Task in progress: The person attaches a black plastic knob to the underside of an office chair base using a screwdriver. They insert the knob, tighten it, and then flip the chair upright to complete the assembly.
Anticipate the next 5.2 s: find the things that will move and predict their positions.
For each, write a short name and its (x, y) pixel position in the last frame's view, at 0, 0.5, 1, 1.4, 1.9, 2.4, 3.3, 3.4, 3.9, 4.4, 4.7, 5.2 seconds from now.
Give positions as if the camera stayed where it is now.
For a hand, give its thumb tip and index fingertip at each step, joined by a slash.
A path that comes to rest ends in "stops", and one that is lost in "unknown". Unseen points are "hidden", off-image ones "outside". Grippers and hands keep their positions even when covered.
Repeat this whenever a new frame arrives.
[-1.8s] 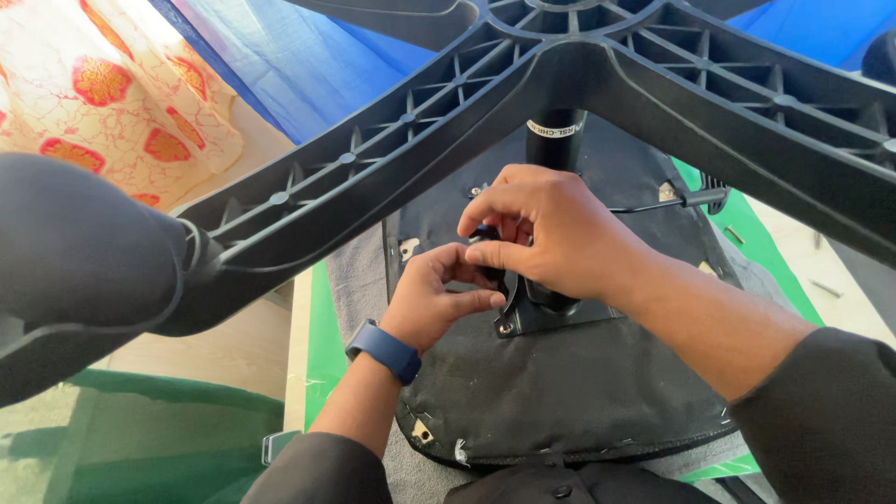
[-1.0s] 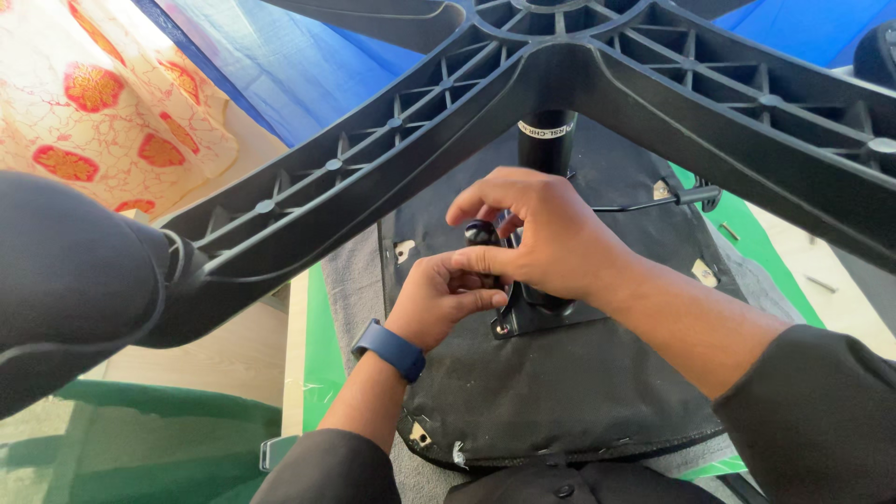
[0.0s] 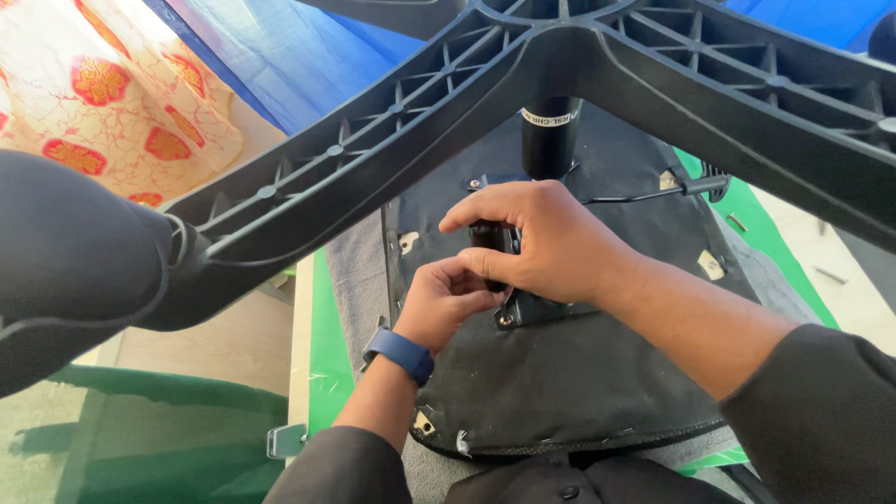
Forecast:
left hand: (499, 296)/(503, 268) (506, 297)/(493, 265) (509, 296)/(506, 269) (502, 284)/(501, 258) (502, 278)/(497, 262) (487, 272)/(498, 260) (493, 285)/(493, 257) (496, 286)/(492, 258) (497, 278)/(493, 256) (499, 278)/(501, 249) (498, 282)/(499, 256) (491, 277)/(494, 246)
right hand: (471, 259)/(453, 224) (475, 247)/(459, 190) (485, 252)/(464, 207) (475, 258)/(453, 202) (474, 257)/(454, 205) (482, 250)/(451, 211) (487, 233)/(466, 192) (491, 233)/(470, 192) (481, 235)/(467, 175) (484, 232)/(459, 206) (480, 257)/(460, 209) (486, 243)/(471, 208)

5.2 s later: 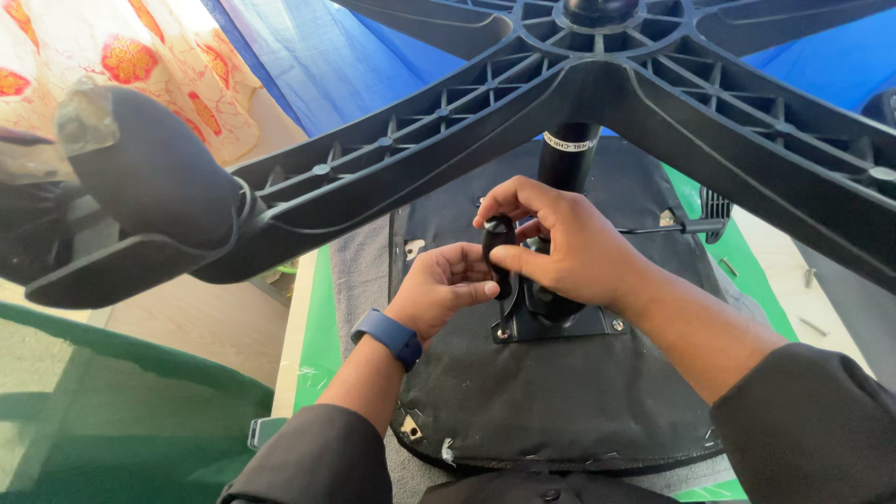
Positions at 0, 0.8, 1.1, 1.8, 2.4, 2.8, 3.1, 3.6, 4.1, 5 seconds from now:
black-handled screwdriver: (498, 251) (506, 258) (509, 255) (494, 268) (486, 290) (488, 283) (488, 279) (486, 275) (493, 275) (497, 261)
left hand: (493, 289)/(498, 260) (508, 291)/(503, 252) (505, 296)/(507, 254) (495, 292)/(500, 274) (492, 325)/(496, 306) (493, 325)/(496, 299) (493, 323)/(500, 309) (490, 306)/(497, 282) (489, 310)/(492, 280) (496, 294)/(503, 270)
right hand: (498, 253)/(487, 219) (481, 267)/(486, 234) (499, 266)/(490, 233) (499, 279)/(476, 236) (486, 301)/(454, 261) (482, 290)/(466, 247) (496, 283)/(468, 237) (499, 274)/(467, 241) (503, 268)/(473, 245) (492, 252)/(476, 231)

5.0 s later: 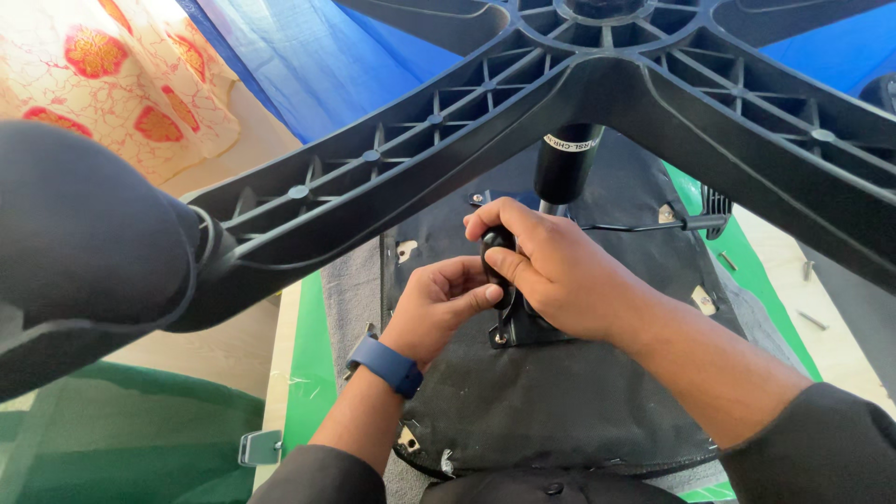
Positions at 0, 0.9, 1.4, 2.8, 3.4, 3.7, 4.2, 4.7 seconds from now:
left hand: (496, 292)/(503, 267) (508, 303)/(505, 285) (505, 301)/(505, 282) (494, 291)/(497, 264) (495, 298)/(495, 261) (493, 290)/(501, 258) (493, 294)/(502, 271) (499, 299)/(505, 263)
right hand: (491, 251)/(475, 228) (473, 280)/(466, 214) (499, 262)/(479, 216) (489, 260)/(479, 219) (489, 267)/(472, 218) (504, 254)/(491, 203) (492, 259)/(474, 221) (497, 260)/(472, 217)

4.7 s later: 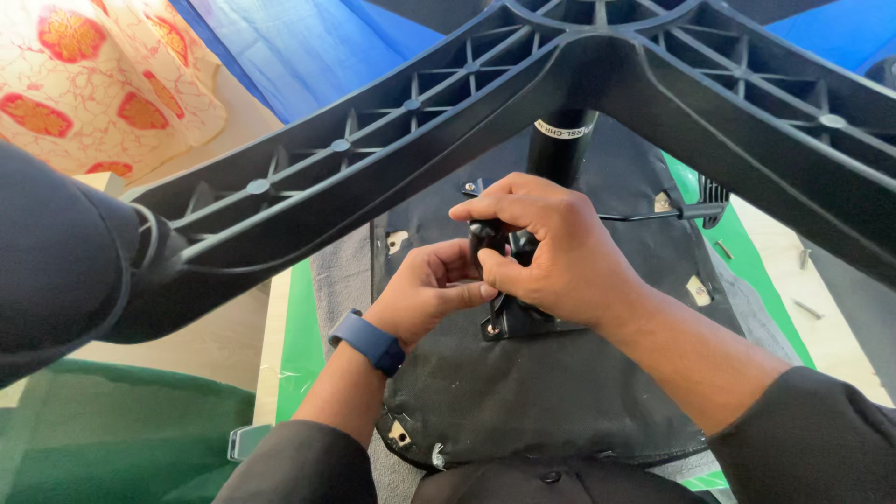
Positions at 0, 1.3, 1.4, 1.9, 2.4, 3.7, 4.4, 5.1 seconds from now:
black-handled screwdriver: (486, 246) (492, 245) (490, 244) (493, 247) (486, 248) (508, 243) (495, 245) (488, 242)
left hand: (491, 294)/(498, 257) (490, 279)/(491, 253) (488, 282)/(493, 250) (494, 292)/(494, 249) (495, 294)/(485, 261) (500, 301)/(495, 268) (511, 286)/(514, 270) (505, 280)/(507, 250)
right hand: (487, 255)/(461, 211) (480, 246)/(473, 217) (484, 247)/(473, 206) (489, 241)/(482, 219) (480, 248)/(465, 221) (489, 245)/(487, 211) (491, 260)/(468, 203) (486, 251)/(479, 208)

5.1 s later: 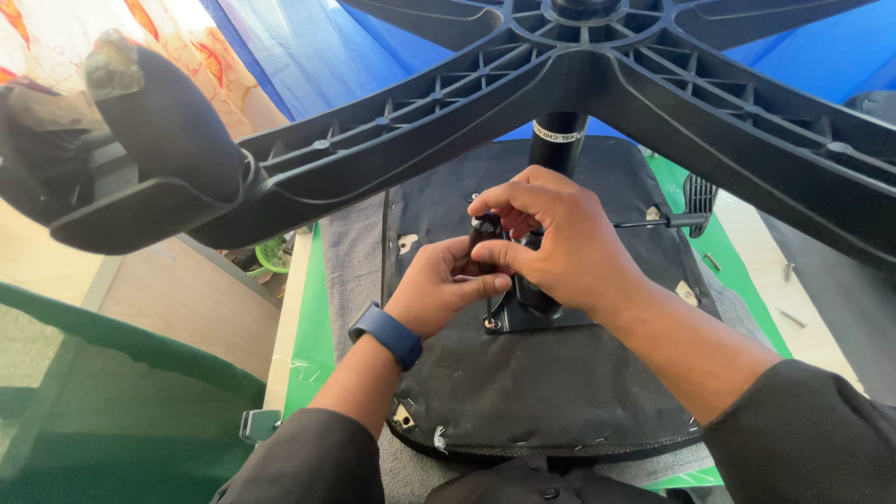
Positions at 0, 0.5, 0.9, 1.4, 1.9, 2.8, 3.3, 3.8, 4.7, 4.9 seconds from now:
left hand: (501, 281)/(503, 254) (492, 293)/(487, 258) (497, 295)/(491, 264) (503, 299)/(497, 268) (496, 296)/(489, 265) (492, 300)/(489, 262) (498, 299)/(485, 272) (496, 293)/(492, 254) (503, 291)/(501, 264) (501, 289)/(505, 261)
right hand: (485, 250)/(479, 210) (481, 245)/(477, 210) (482, 249)/(475, 221) (476, 256)/(472, 217) (469, 263)/(474, 218) (479, 251)/(461, 211) (475, 235)/(475, 210) (479, 243)/(466, 204) stops

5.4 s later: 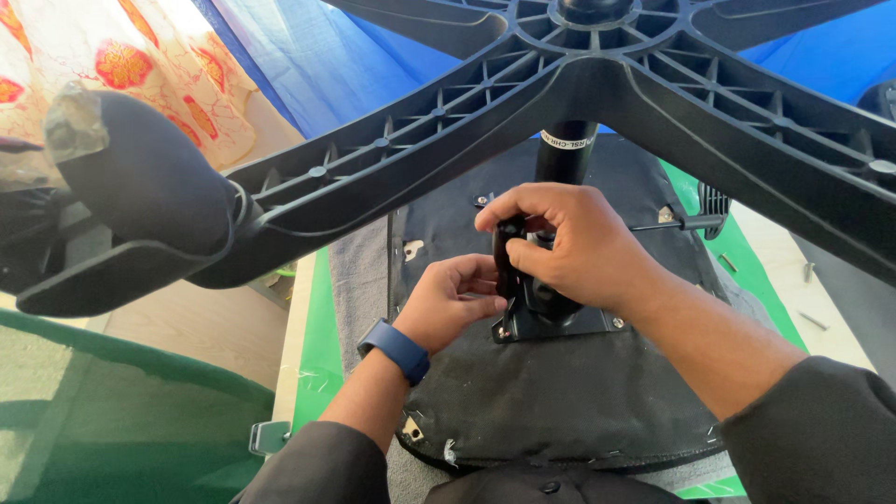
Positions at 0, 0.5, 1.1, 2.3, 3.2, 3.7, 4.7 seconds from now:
black-handled screwdriver: (507, 255) (497, 254) (501, 264) (486, 275) (502, 274) (502, 261) (504, 255)
left hand: (505, 306)/(509, 271) (512, 307)/(514, 276) (490, 322)/(498, 297) (500, 350)/(495, 336) (507, 336)/(503, 324) (509, 321)/(498, 314) (511, 311)/(498, 285)
right hand: (509, 246)/(484, 224) (494, 257)/(470, 220) (483, 260)/(479, 233) (472, 283)/(465, 243) (482, 261)/(491, 244) (498, 252)/(486, 225) (490, 254)/(504, 198)

